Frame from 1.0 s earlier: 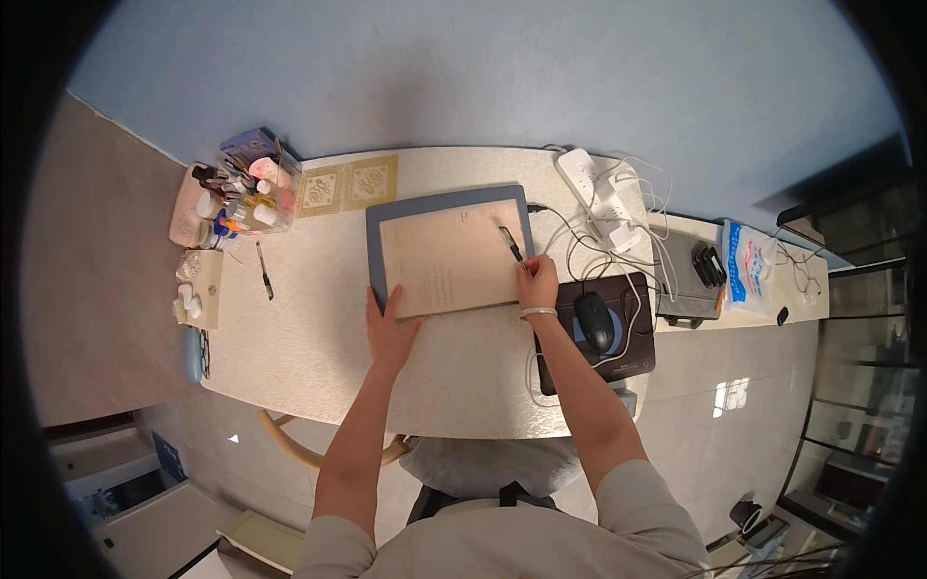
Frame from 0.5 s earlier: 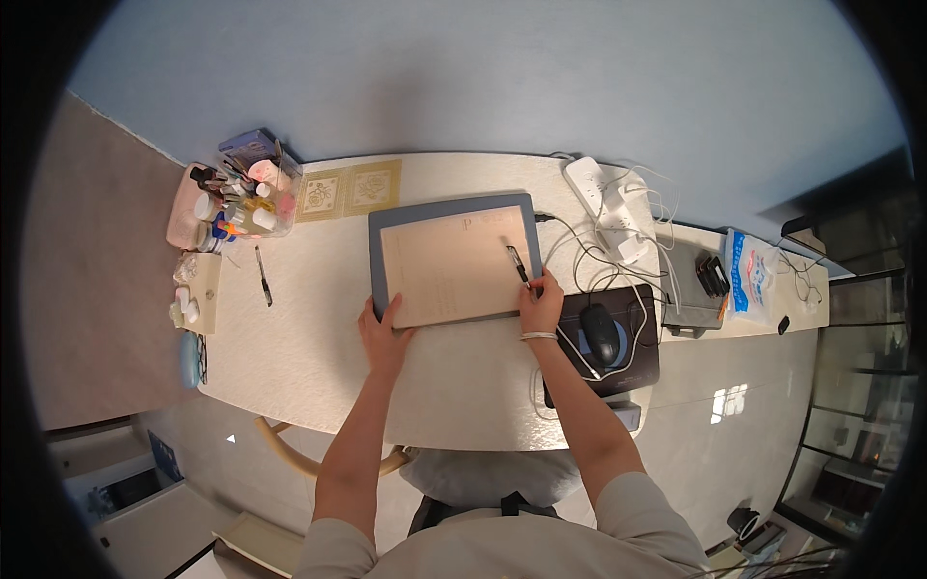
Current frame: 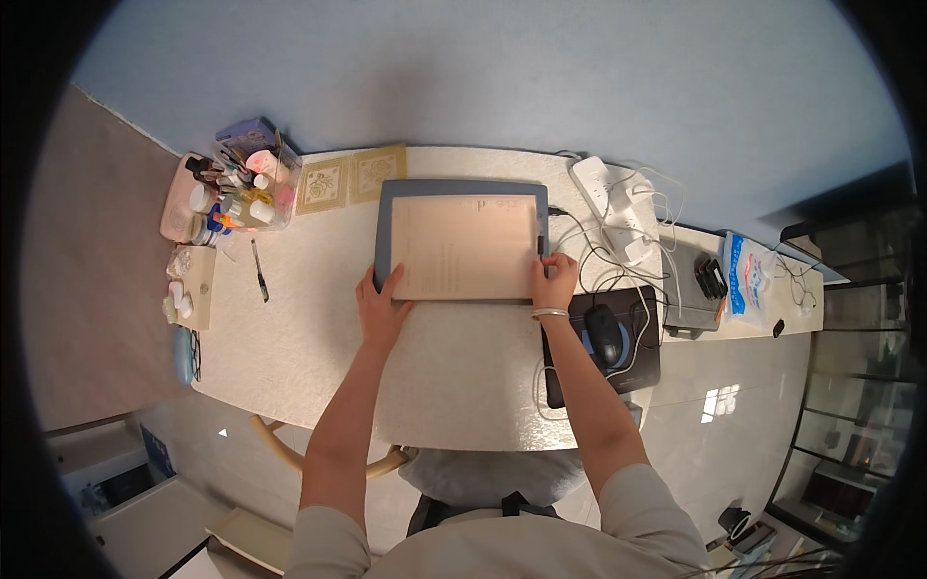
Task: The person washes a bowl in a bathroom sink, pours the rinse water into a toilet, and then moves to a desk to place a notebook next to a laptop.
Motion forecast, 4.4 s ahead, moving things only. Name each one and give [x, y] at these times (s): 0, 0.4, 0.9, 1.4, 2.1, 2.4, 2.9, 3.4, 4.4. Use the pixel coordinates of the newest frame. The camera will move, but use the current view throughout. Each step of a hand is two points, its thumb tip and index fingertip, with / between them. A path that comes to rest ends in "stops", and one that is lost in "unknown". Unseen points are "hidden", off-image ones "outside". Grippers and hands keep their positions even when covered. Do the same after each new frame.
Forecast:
black and clear pen: [543, 253] [518, 233] [517, 258] stops
left hand: [409, 303]/[402, 268] [410, 305]/[400, 268] [411, 322]/[389, 280] [482, 431]/[470, 400] [374, 513]/[371, 501] [279, 551]/[277, 543] [216, 546]/[215, 545] outside outside
right hand: [539, 261]/[548, 262] [521, 255]/[532, 249] [576, 363]/[599, 339] [610, 435]/[617, 399] [395, 499]/[388, 494] [287, 541]/[284, 540] [216, 540]/[216, 540] outside outside

